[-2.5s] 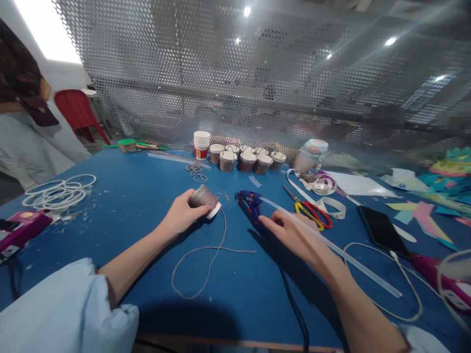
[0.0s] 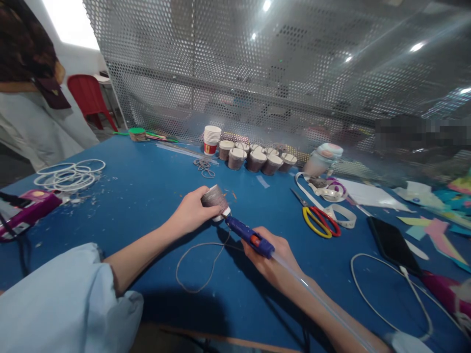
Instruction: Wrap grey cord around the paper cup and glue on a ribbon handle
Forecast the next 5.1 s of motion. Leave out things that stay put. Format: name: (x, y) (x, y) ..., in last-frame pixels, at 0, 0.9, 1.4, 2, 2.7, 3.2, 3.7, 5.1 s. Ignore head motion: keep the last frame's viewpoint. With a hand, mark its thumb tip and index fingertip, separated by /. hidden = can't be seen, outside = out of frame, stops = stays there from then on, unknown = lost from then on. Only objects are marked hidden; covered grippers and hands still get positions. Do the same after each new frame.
cord-wrapped paper cup: (216, 201) (216, 201) (215, 201) (214, 200) (210, 194) (210, 194) (211, 195) (205, 190)
blue hot glue gun: (252, 237) (252, 236) (253, 234) (265, 223) (271, 208) stops
left hand: (221, 207)/(212, 206) (221, 208)/(210, 206) (220, 208)/(211, 206) (218, 207)/(210, 205) (216, 200)/(206, 199) (216, 200)/(207, 198) (216, 201)/(208, 199) (210, 201)/(207, 202)
right hand: (248, 242)/(248, 244) (248, 242)/(249, 244) (249, 241)/(250, 243) (254, 229)/(258, 235) (270, 214)/(275, 222) (267, 252)/(263, 251) (261, 250)/(258, 249) (247, 230)/(240, 229)

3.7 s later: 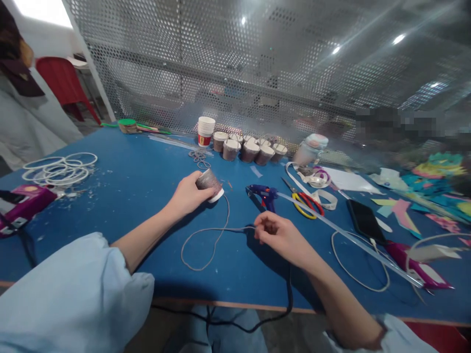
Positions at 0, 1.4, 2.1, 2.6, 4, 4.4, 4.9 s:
cord-wrapped paper cup: (210, 184) (203, 180) (215, 193) (218, 195) stops
left hand: (215, 190)/(207, 188) (208, 190)/(206, 192) (217, 194)/(214, 194) (220, 204)/(218, 195) (223, 207)/(223, 195) (226, 208)/(220, 197) (224, 209)/(220, 198)
right hand: (257, 231)/(254, 231) (244, 216)/(238, 215) (235, 207)/(230, 205) (237, 207)/(231, 208) (233, 208)/(228, 211) stops

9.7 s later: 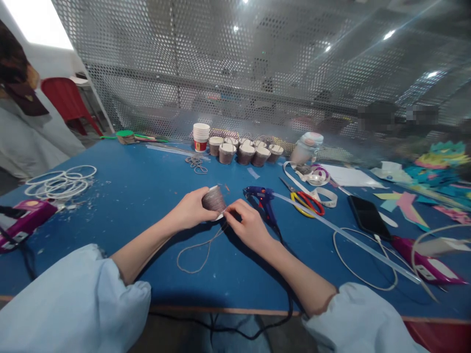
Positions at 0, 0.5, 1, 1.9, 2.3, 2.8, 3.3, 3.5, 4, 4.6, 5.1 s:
length of grey cord: (202, 247) (201, 247) (201, 248) (201, 246) (202, 247) (203, 245) (203, 245) (203, 245) (203, 245) (207, 255) (209, 251)
left hand: (217, 214)/(211, 205) (218, 215)/(212, 206) (219, 213)/(212, 206) (220, 211)/(220, 192) (219, 210)/(214, 199) (217, 205)/(207, 198) (217, 207)/(215, 190) (217, 207)/(215, 192) (218, 205)/(210, 198) (228, 205)/(219, 203) (227, 203)/(215, 199)
right hand: (227, 213)/(226, 218) (228, 211)/(227, 217) (228, 211)/(227, 217) (225, 212)/(226, 217) (238, 205)/(239, 212) (277, 230)/(280, 226) (257, 206)/(260, 208) (261, 208)/(257, 206) (250, 209)/(250, 210) (238, 207)/(242, 203) (236, 211)/(238, 211)

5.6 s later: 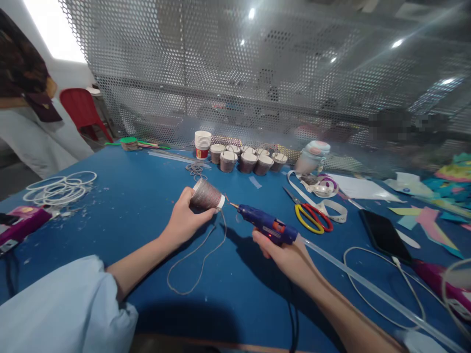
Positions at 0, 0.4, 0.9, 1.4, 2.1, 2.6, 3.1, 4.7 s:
cord-wrapped paper cup: (208, 196) (212, 199) (213, 200) (213, 201) (214, 204) (213, 205) (213, 206) (207, 200)
blue hot glue gun: (269, 225) (260, 231) (256, 233) (255, 239) (257, 239) (262, 232) (265, 228) (266, 212)
left hand: (213, 209)/(201, 204) (216, 212)/(206, 208) (217, 213)/(206, 209) (217, 214)/(207, 210) (218, 218)/(210, 208) (217, 219)/(209, 209) (217, 220)/(211, 208) (213, 211)/(205, 204)
right hand: (253, 232)/(257, 238) (247, 237)/(252, 244) (246, 238)/(255, 248) (247, 242)/(251, 249) (249, 244)/(253, 252) (252, 237)/(259, 246) (252, 237)/(264, 248) (264, 218)/(267, 220)

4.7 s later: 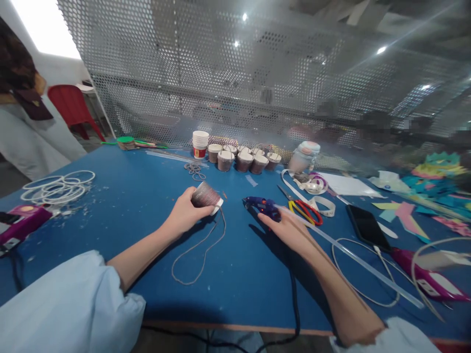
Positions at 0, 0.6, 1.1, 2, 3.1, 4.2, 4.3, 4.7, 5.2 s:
cord-wrapped paper cup: (208, 197) (209, 196) (210, 198) (213, 204) (214, 207) (207, 201) (207, 202) (208, 200) (211, 203)
blue hot glue gun: (263, 207) (260, 204) (260, 204) (260, 204) (260, 204) (258, 205) (259, 205) (264, 206) (250, 228)
left hand: (214, 208)/(205, 201) (216, 207)/(205, 202) (216, 210)/(205, 205) (218, 217)/(209, 211) (219, 219)/(211, 211) (215, 202)/(208, 201) (215, 204)/(209, 202) (211, 209)/(208, 201) (214, 212)/(209, 206)
right hand: (261, 213)/(264, 215) (219, 214)/(225, 206) (225, 209)/(226, 213) (228, 212)/(229, 215) (232, 210)/(232, 214) (261, 212)/(262, 214) (258, 212)/(258, 212) (260, 217)/(255, 218) (243, 234)/(244, 234)

